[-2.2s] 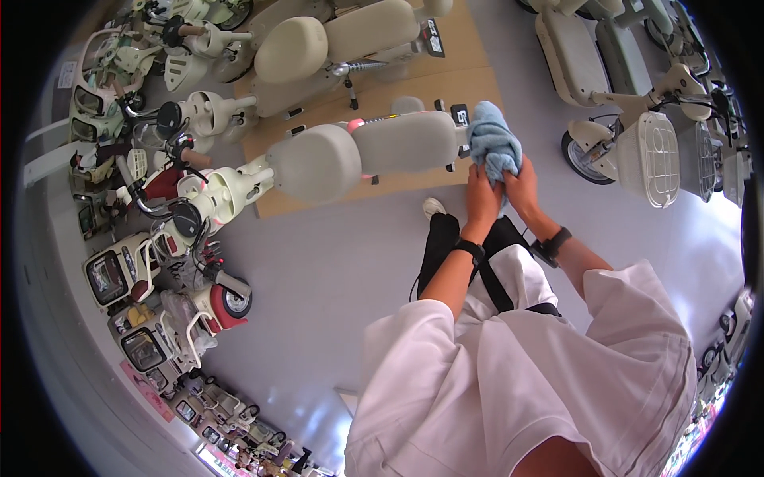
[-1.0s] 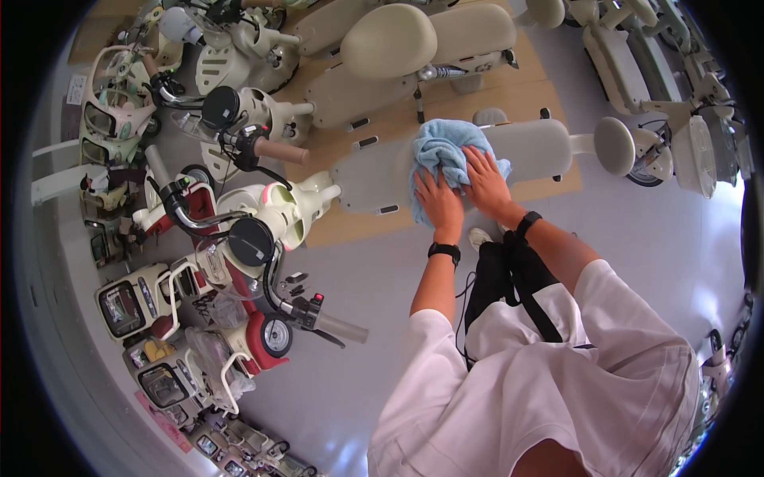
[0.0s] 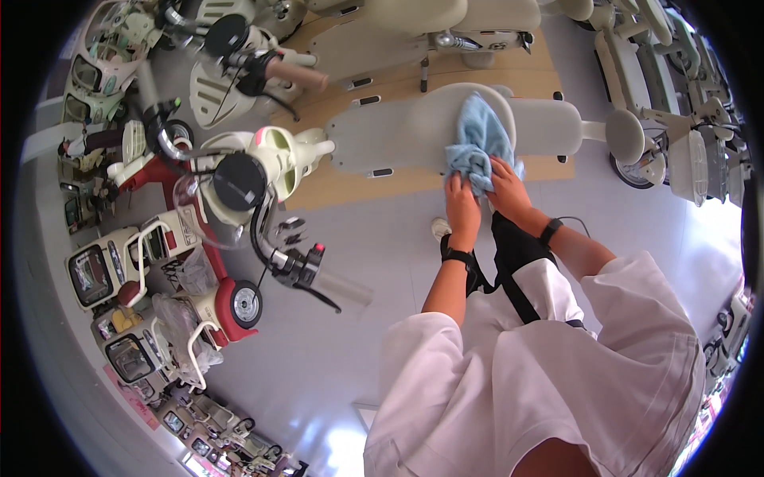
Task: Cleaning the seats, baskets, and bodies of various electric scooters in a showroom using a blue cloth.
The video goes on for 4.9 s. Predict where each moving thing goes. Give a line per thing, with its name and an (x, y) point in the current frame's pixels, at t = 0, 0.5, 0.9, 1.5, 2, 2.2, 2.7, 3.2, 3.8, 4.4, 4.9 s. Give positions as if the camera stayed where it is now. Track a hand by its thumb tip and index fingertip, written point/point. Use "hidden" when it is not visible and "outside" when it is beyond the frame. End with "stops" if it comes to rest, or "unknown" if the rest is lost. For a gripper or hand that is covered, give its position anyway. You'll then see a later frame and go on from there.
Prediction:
light blue cloth: (480, 148) (369, 290) (351, 266) (354, 269) (357, 294) (291, 255) (372, 292) (326, 301) (244, 233) (253, 194) (226, 152)
left hand: (472, 192)/(468, 175) (385, 318)/(356, 304) (383, 291)/(365, 280) (383, 292)/(367, 282) (362, 320)/(346, 309) (327, 285)/(304, 274) (366, 315)/(366, 308) (315, 317)/(316, 308) (241, 250)/(237, 237) (252, 216)/(251, 206) (223, 157)/(225, 151)
right hand: (486, 190)/(483, 172) (397, 306)/(379, 272) (370, 279)/(365, 258) (368, 284)/(359, 265) (382, 316)/(362, 299) (329, 278)/(302, 255) (391, 315)/(373, 301) (335, 327)/(332, 310) (251, 249)/(252, 226) (242, 209)/(243, 193) (219, 151)/(220, 140)

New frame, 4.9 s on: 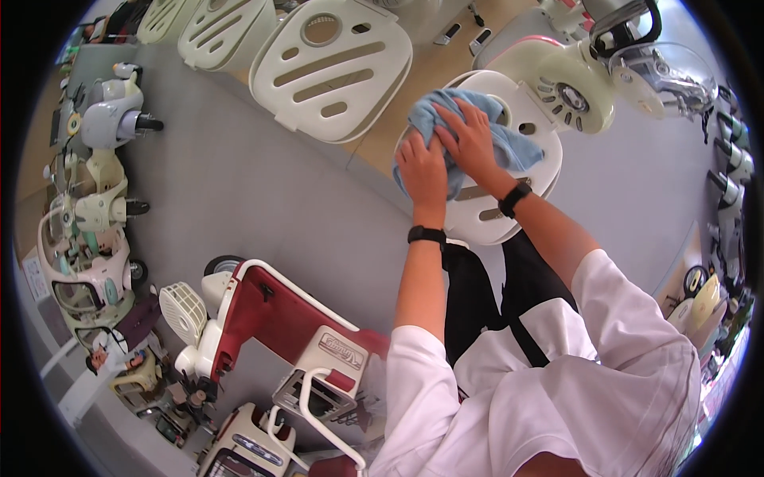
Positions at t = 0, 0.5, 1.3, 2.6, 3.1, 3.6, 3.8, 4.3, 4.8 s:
light blue cloth: (454, 125) (448, 129) (504, 150) (545, 177) (437, 208) (512, 142) (453, 200) (471, 122) (494, 216)
left hand: (437, 148)/(435, 136) (450, 156)/(441, 136) (496, 177)/(497, 152) (546, 197)/(550, 184) (447, 227)/(434, 213) (514, 167)/(515, 151) (458, 220)/(449, 205) (478, 143)/(474, 119) (496, 235)/(499, 226)
right hand: (440, 130)/(439, 107) (445, 137)/(443, 114) (507, 158)/(506, 138) (554, 191)/(561, 176) (458, 222)/(445, 197) (523, 164)/(525, 140) (471, 217)/(461, 196) (492, 133)/(486, 111) (513, 236)/(507, 214)

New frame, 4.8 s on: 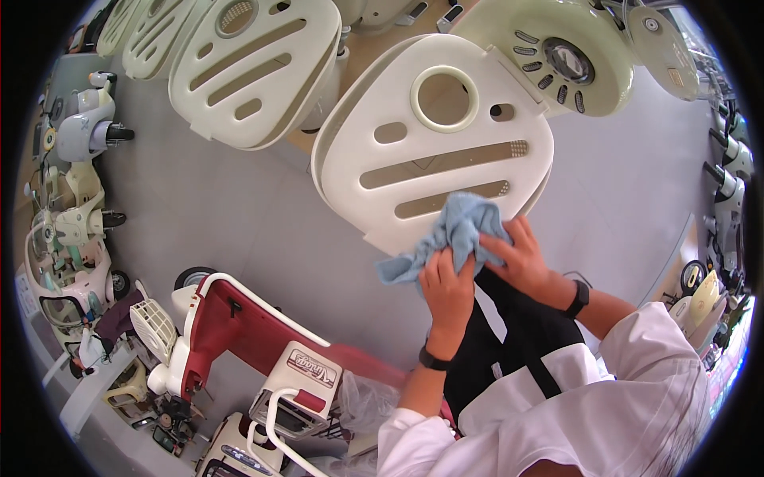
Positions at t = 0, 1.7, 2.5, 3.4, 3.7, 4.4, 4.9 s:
light blue cloth: (460, 233) (370, 152) (376, 269) (265, 97) (246, 43) (209, 100) (277, 107)
left hand: (464, 257)/(467, 245) (370, 187)/(362, 152) (362, 297)/(368, 280) (250, 125)/(258, 104) (231, 59)/(242, 40) (196, 129)/(201, 104) (256, 136)/(273, 104)
right hand: (487, 257)/(476, 232) (385, 168)/(360, 132) (383, 300)/(380, 274) (271, 120)/(272, 82) (248, 59)/(250, 24) (206, 129)/(206, 92) (272, 133)/(283, 102)

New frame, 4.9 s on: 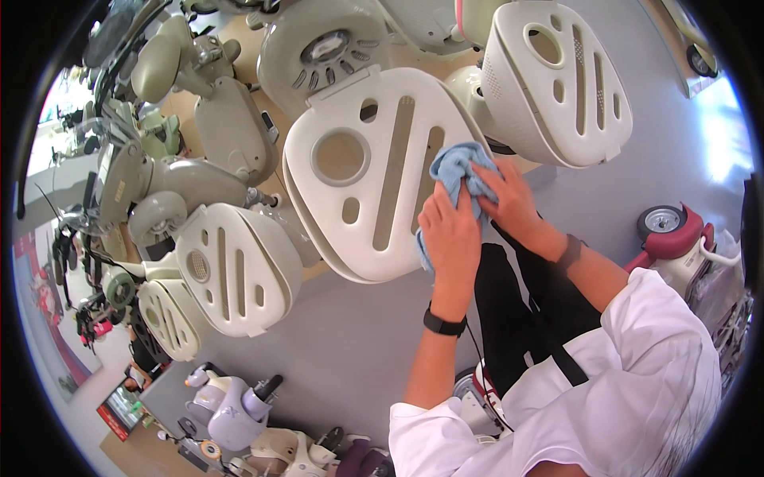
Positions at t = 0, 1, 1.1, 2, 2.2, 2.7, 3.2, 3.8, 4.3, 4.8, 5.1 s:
light blue cloth: (461, 176) (462, 213) (437, 206) (396, 86) (397, 87) (319, 200) (447, 240) (464, 145) (458, 223) (351, 230) (406, 237)
left hand: (468, 215)/(459, 177) (456, 249)/(462, 231) (435, 250)/(435, 222) (398, 107)/(394, 92) (398, 111)/(395, 96) (310, 220)/(294, 194) (450, 271)/(442, 253) (465, 169)/(461, 140) (451, 260)/(453, 235) (362, 255)/(340, 233) (414, 261)/(403, 246)
right hand: (478, 197)/(470, 164) (480, 238)/(475, 207) (457, 228)/(446, 196) (417, 88)/(409, 66) (417, 90)/(410, 69) (317, 191)/(298, 171) (471, 254)/(452, 231) (480, 154)/(478, 126) (475, 244)/(468, 212) (369, 240)/(348, 216) (431, 251)/(415, 224)

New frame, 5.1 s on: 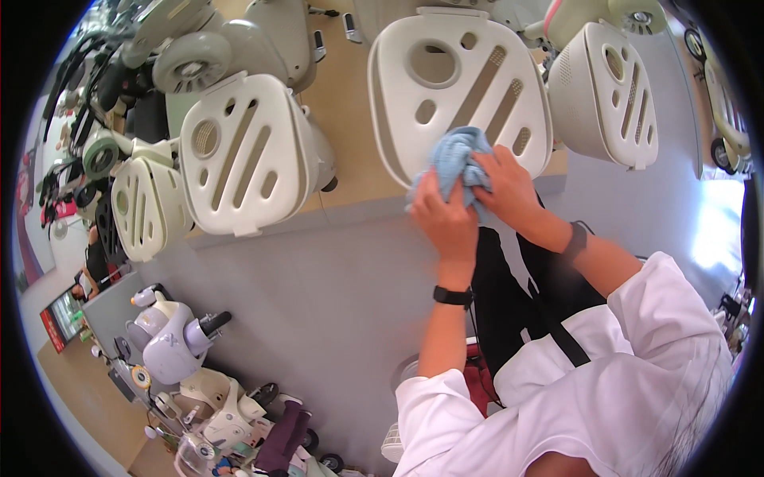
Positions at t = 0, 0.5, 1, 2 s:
light blue cloth: (458, 165) (449, 153) (409, 72) (325, 209)
left hand: (458, 192)/(455, 171) (444, 175)/(443, 157) (397, 84)/(396, 58) (313, 242)/(312, 217)
right hand: (476, 188)/(473, 154) (463, 175)/(464, 143) (421, 81)/(423, 53) (334, 234)/(334, 204)

